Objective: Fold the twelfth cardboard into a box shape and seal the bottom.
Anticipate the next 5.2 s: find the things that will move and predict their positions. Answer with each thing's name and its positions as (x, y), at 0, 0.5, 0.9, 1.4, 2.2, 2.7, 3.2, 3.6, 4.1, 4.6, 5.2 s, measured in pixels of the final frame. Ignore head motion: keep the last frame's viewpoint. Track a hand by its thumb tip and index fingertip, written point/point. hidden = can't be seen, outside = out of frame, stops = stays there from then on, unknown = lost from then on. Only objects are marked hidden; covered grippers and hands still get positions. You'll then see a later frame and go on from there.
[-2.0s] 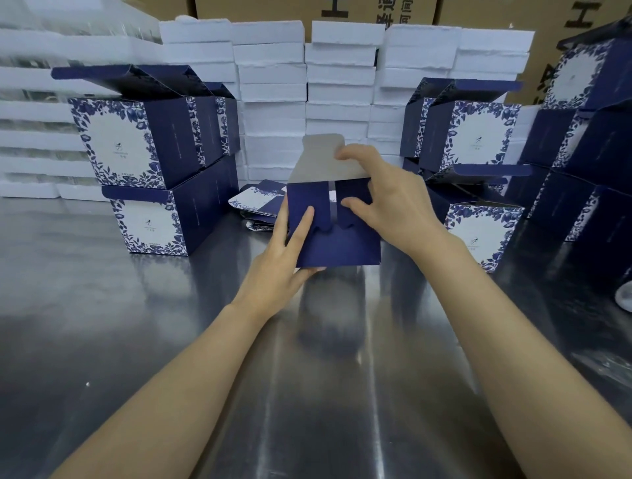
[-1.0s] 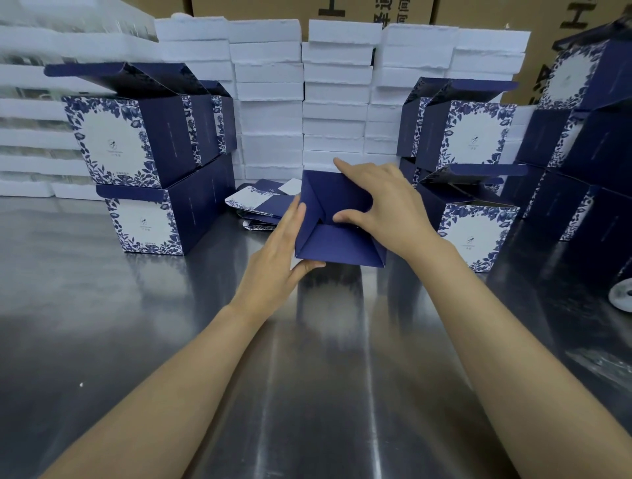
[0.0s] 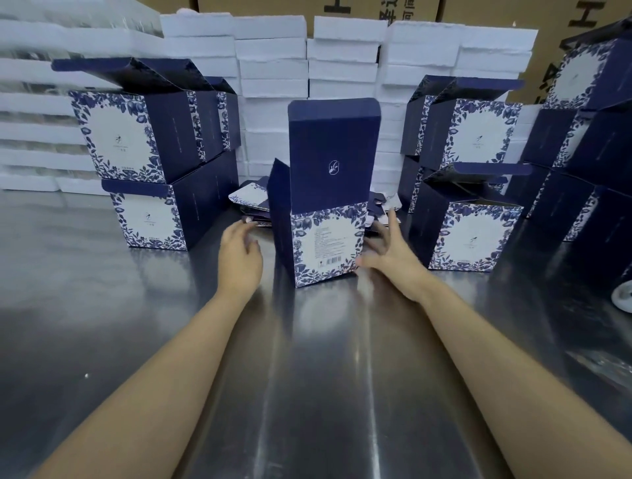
navy floral cardboard box: (322, 229) (315, 237) (332, 237) (304, 226) (300, 213) (299, 231) (314, 232) (311, 240) (306, 256) (305, 264) (311, 278)
left hand: (248, 239)/(254, 222) (251, 195)/(252, 205) (252, 213)/(252, 206) (278, 213)/(248, 199) (244, 208)/(251, 203) (234, 198)/(199, 167) (275, 191)/(257, 219) (269, 212)/(269, 231) (270, 219)/(253, 251) (267, 229)/(246, 261) (267, 222)/(247, 253)
right hand: (354, 267)/(383, 209) (363, 222)/(364, 205) (367, 225)/(370, 211) (341, 251)/(339, 215) (352, 222)/(340, 226) (369, 191)/(363, 147) (364, 195)/(370, 219) (348, 205)/(363, 220) (336, 210)/(357, 220) (345, 220)/(364, 233) (341, 210)/(362, 225)

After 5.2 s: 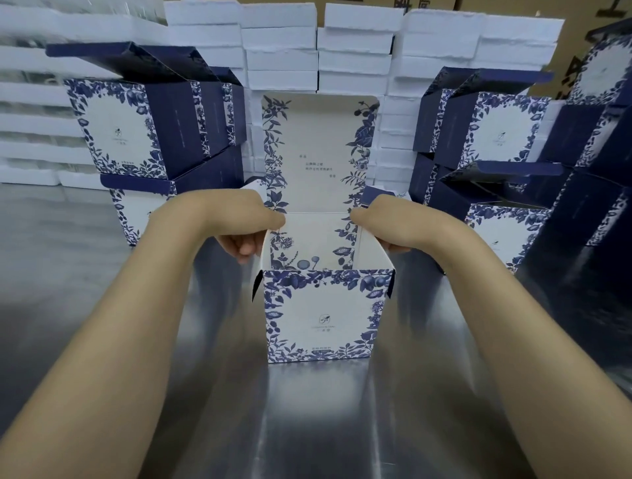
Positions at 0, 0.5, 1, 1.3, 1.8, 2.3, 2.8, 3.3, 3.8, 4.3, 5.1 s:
navy floral cardboard box: (322, 284) (321, 261) (327, 262) (325, 247) (319, 235) (349, 251) (346, 250) (343, 261) (346, 260) (340, 248) (331, 253)
left hand: (275, 222)/(254, 257) (284, 178)/(249, 223) (295, 235)/(261, 256) (295, 210)/(271, 241) (285, 155)/(264, 125) (350, 200)/(330, 202) (320, 219)/(300, 174) (294, 221)/(315, 209) (283, 205)/(308, 188) (326, 211)/(321, 191) (319, 169)/(315, 185)
right hand: (355, 212)/(378, 229) (360, 180)/(392, 202) (362, 234)/(400, 248) (352, 211)/(392, 228) (398, 163)/(393, 155) (353, 190)/(351, 165) (382, 215)/(377, 163) (380, 217)/(373, 214) (395, 158)/(378, 178) (370, 193)/(361, 203) (356, 176)/(348, 182)

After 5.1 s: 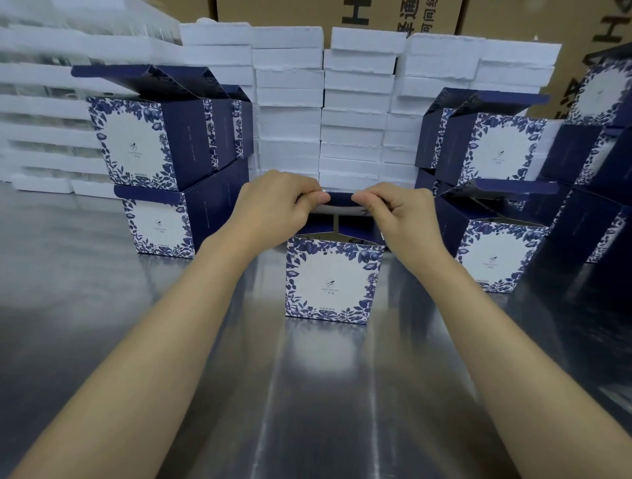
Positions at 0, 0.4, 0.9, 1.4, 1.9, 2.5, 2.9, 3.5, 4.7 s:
navy floral cardboard box: (333, 265) (333, 266) (347, 263) (342, 268) (307, 260) (313, 266) (314, 265) (319, 268) (324, 258)
left hand: (322, 184)/(319, 200) (332, 191)/(324, 208) (326, 190)/(340, 183) (304, 234)/(330, 230) (322, 212)/(312, 215) (331, 219)/(331, 216) (331, 220)/(332, 218) (338, 221)/(346, 228) (343, 222)/(344, 214)
right hand: (358, 192)/(350, 197) (341, 196)/(337, 198) (390, 177)/(388, 181) (385, 209)/(380, 196) (335, 234)/(334, 221) (350, 224)/(350, 199) (355, 221)/(342, 210) (363, 219)/(348, 218) (359, 227)/(357, 225)

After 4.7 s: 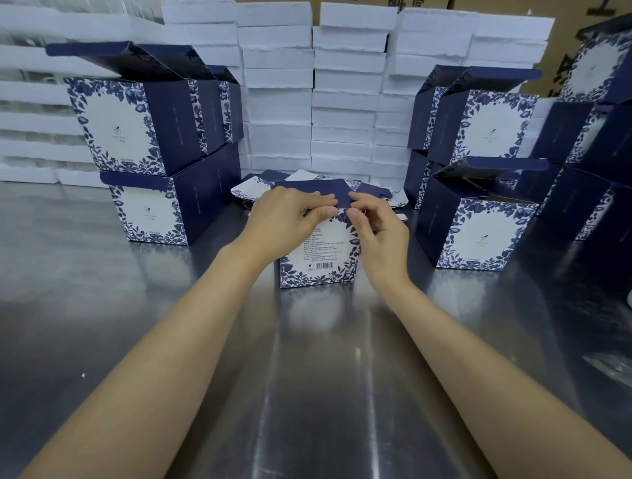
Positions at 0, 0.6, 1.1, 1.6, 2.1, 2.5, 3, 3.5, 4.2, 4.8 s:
navy floral cardboard box: (317, 240) (317, 225) (322, 241) (332, 243) (325, 236) (325, 241) (317, 242) (329, 250) (341, 255) (347, 252)
left hand: (335, 203)/(336, 195) (320, 226)/(262, 183) (271, 224)/(261, 199) (255, 197)/(304, 216) (274, 222)/(287, 186) (299, 209)/(283, 172) (305, 226)/(294, 201) (298, 216)/(308, 206) (304, 216)/(316, 209) (321, 220)/(324, 204)
right hand: (352, 208)/(349, 206) (366, 227)/(354, 230) (398, 205)/(365, 218) (380, 234)/(409, 169) (366, 241)/(361, 188) (376, 226)/(380, 182) (365, 200)/(344, 201) (360, 194)/(347, 200) (366, 197)/(364, 197) (333, 197)/(333, 207)

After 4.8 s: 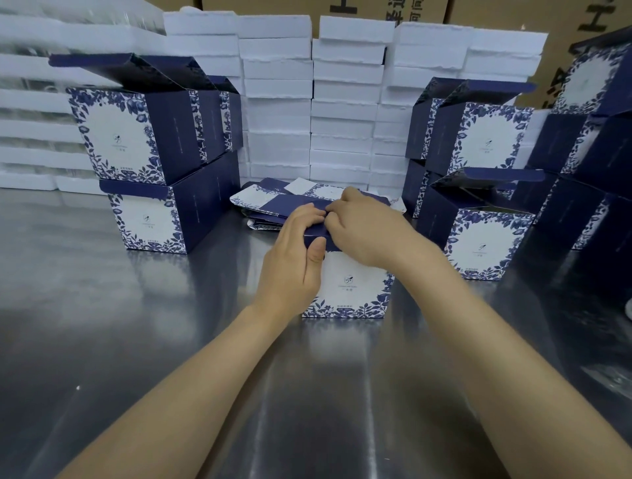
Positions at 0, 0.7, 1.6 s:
navy floral cardboard box: (346, 262) (322, 239) (509, 162)
left hand: (320, 230)/(323, 214) (299, 225)/(295, 200) (473, 175)/(461, 129)
right hand: (332, 207)/(332, 216) (337, 237)/(354, 206) (535, 154)/(560, 118)

